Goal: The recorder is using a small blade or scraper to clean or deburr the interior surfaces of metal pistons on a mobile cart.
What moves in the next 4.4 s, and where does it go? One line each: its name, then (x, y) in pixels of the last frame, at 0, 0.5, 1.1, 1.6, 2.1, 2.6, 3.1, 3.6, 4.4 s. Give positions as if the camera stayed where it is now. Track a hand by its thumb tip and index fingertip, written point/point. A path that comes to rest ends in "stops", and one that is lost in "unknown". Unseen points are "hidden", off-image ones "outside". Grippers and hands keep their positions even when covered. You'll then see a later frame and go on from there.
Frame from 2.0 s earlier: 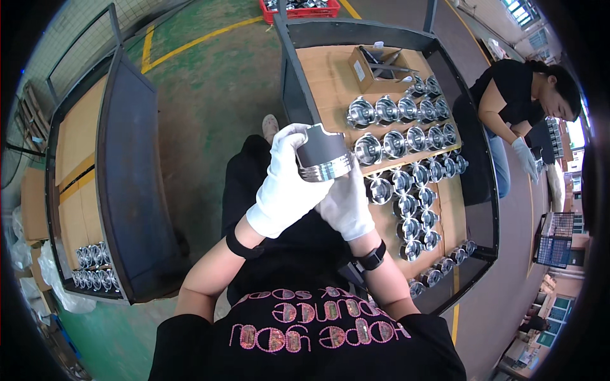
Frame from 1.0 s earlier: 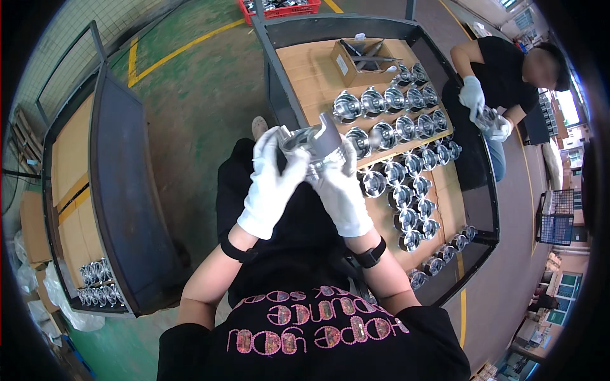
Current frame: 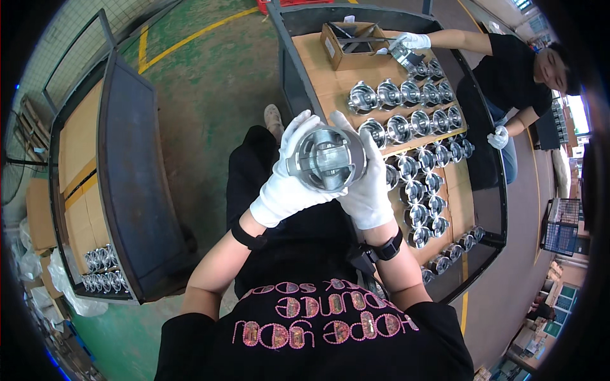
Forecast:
silver metal piston: (327, 160) (332, 174) (406, 202) (397, 155) (383, 119) (301, 120) (184, 136) (94, 162) (105, 217)
silver metal piston: (373, 134) (373, 134) (372, 147) (372, 156) (217, 219) (207, 234) (136, 226) (108, 228) hidden
silver metal piston: (397, 130) (397, 130) (399, 129) (395, 116) (180, 166) (168, 216) (102, 230) (91, 240) hidden
silver metal piston: (420, 124) (420, 124) (420, 124) (420, 124) (407, 111) (299, 105) (145, 127) (62, 159) (84, 198)
left hand: (341, 192)/(320, 124) (333, 190)/(344, 141) (381, 146)/(381, 143) (387, 139)/(389, 134) (208, 209)/(206, 189) (195, 231)/(193, 222) (126, 229)/(131, 229) (103, 237)/(105, 240) (114, 229)/(114, 224)
right hand: (367, 133)/(333, 118) (352, 165)/(349, 143) (415, 207)/(413, 201) (410, 162)/(408, 160) (399, 118)/(404, 118) (392, 129)/(402, 116) (315, 34)/(299, 28) (76, 165)/(79, 165) (92, 195)/(95, 194)

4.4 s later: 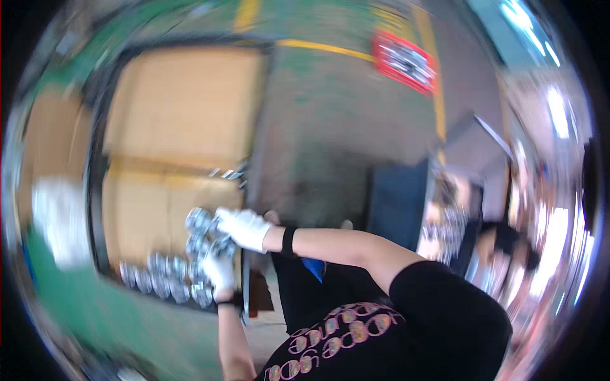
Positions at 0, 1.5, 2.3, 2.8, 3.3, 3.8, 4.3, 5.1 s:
silver metal piston: (221, 246) hidden hidden hidden (218, 233) (218, 233) hidden hidden
silver metal piston: (199, 221) hidden hidden hidden (191, 230) (191, 230) hidden hidden
silver metal piston: hidden (419, 299) (418, 310) (444, 251) (310, 214) (175, 219) hidden hidden
silver metal piston: hidden (438, 302) (439, 311) (475, 236) (281, 211) (142, 220) hidden hidden
silver metal piston: hidden (431, 221) (422, 249) (409, 256) (233, 314) (173, 245) hidden hidden
silver metal piston: hidden (456, 231) (450, 244) (436, 242) (198, 332) (140, 251) hidden hidden
left hand: (220, 253)/(216, 246) (431, 225)/(431, 224) (420, 242)/(421, 236) (390, 242)/(388, 228) (219, 304)/(216, 304) (164, 239)/(160, 238) (183, 238)/(179, 224) (394, 235)/(390, 224)
right hand: (228, 231)/(225, 227) (420, 299)/(420, 296) (421, 309)/(419, 306) (457, 249)/(456, 240) (303, 211)/(293, 213) (158, 219)/(161, 214) (193, 209)/(189, 197) (397, 295)/(395, 294)

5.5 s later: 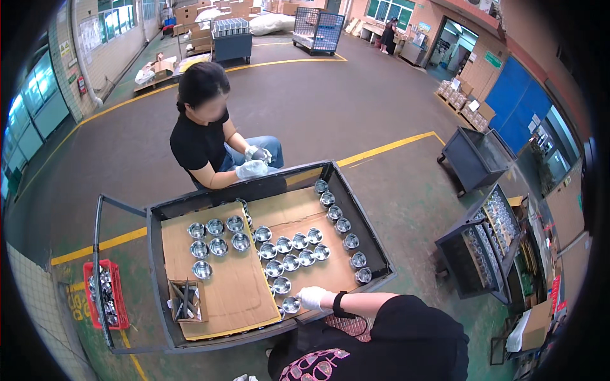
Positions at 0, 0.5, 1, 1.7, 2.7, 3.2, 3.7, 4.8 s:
silver metal piston: (202, 270) (202, 270) (202, 270) (202, 270) (202, 270) (202, 270) (202, 270) (260, 297)
silver metal piston: (199, 250) (199, 250) (199, 250) (199, 250) (199, 250) (199, 250) (199, 250) (256, 276)
left hand: (255, 377)/(248, 375) outside outside outside outside outside outside (207, 273)/(203, 266)
right hand: (302, 303)/(301, 303) (316, 305)/(316, 305) (304, 313)/(305, 313) (304, 314)/(306, 314) (275, 287)/(274, 277) (260, 290)/(254, 270) (237, 277)/(231, 271) (255, 290)/(258, 288)

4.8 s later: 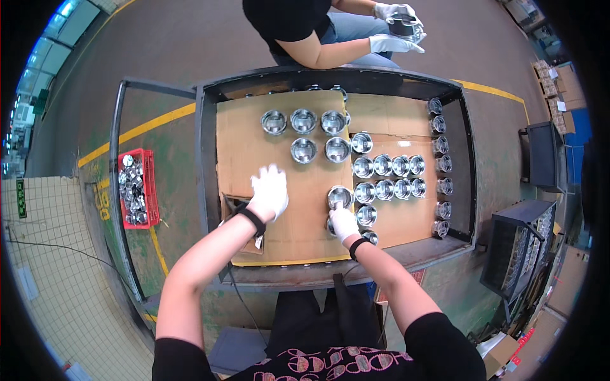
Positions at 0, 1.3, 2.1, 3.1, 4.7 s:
silver metal piston: (335, 225) (339, 236) (315, 326) outside hidden
silver metal piston: (340, 198) (346, 211) (283, 321) outside hidden
silver metal piston: (303, 121) hidden outside outside hidden
silver metal piston: (303, 150) hidden outside outside hidden
left hand: (280, 189)/(275, 178) (273, 316)/(269, 306) outside outside outside
right hand: (330, 213)/(333, 208) (334, 219)/(332, 219) (306, 306)/(297, 310) outside (290, 359)/(285, 355)

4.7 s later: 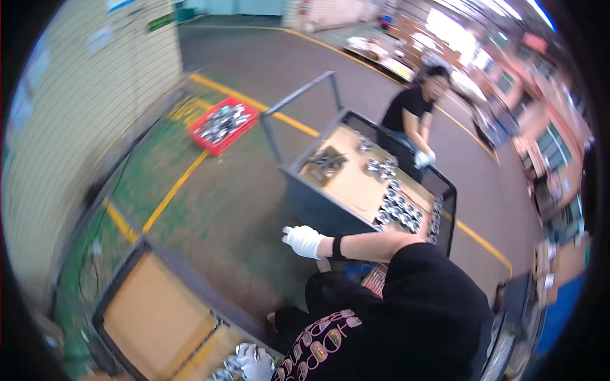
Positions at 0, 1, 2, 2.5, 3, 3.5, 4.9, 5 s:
left hand: (266, 348)/(260, 345) (311, 228)/(307, 227) (276, 247)/(272, 251) (280, 246)/(276, 249) (282, 247)/(278, 249) (284, 248)/(281, 248) (262, 275)/(259, 278) (260, 263)/(257, 265)
right hand: (296, 246)/(292, 244) (394, 267)/(395, 260) (388, 268)/(390, 263) (387, 269)/(390, 263) (387, 271)/(391, 263) (386, 269)/(391, 262) (399, 188)/(397, 183) (392, 180)/(390, 175)

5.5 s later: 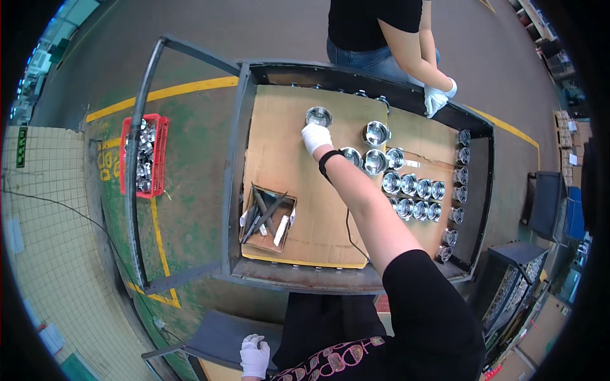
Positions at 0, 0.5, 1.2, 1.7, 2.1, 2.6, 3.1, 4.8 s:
silver metal piston: (318, 118) (327, 123) (357, 214) (434, 319) (430, 320) (376, 273) (273, 379) outside
silver metal piston: (350, 158) (350, 158) (355, 240) (410, 335) (409, 338) (383, 309) outside hidden
silver metal piston: (375, 162) (375, 162) (375, 162) (367, 162) (357, 215) (307, 369) outside hidden
silver metal piston: (376, 133) (376, 133) (376, 133) (366, 137) (353, 186) (275, 377) outside hidden
left hand: (262, 344)/(260, 340) (260, 335)/(257, 329) (285, 284)/(281, 276) (371, 161)/(367, 153) (356, 198)/(352, 190) (298, 359)/(295, 355) outside outside
right hand: (302, 130)/(304, 132) (329, 141)/(329, 138) (345, 228)/(345, 227) (410, 341)/(416, 327) (410, 341)/(415, 326) (396, 279)/(375, 279) (294, 370)/(287, 376) outside

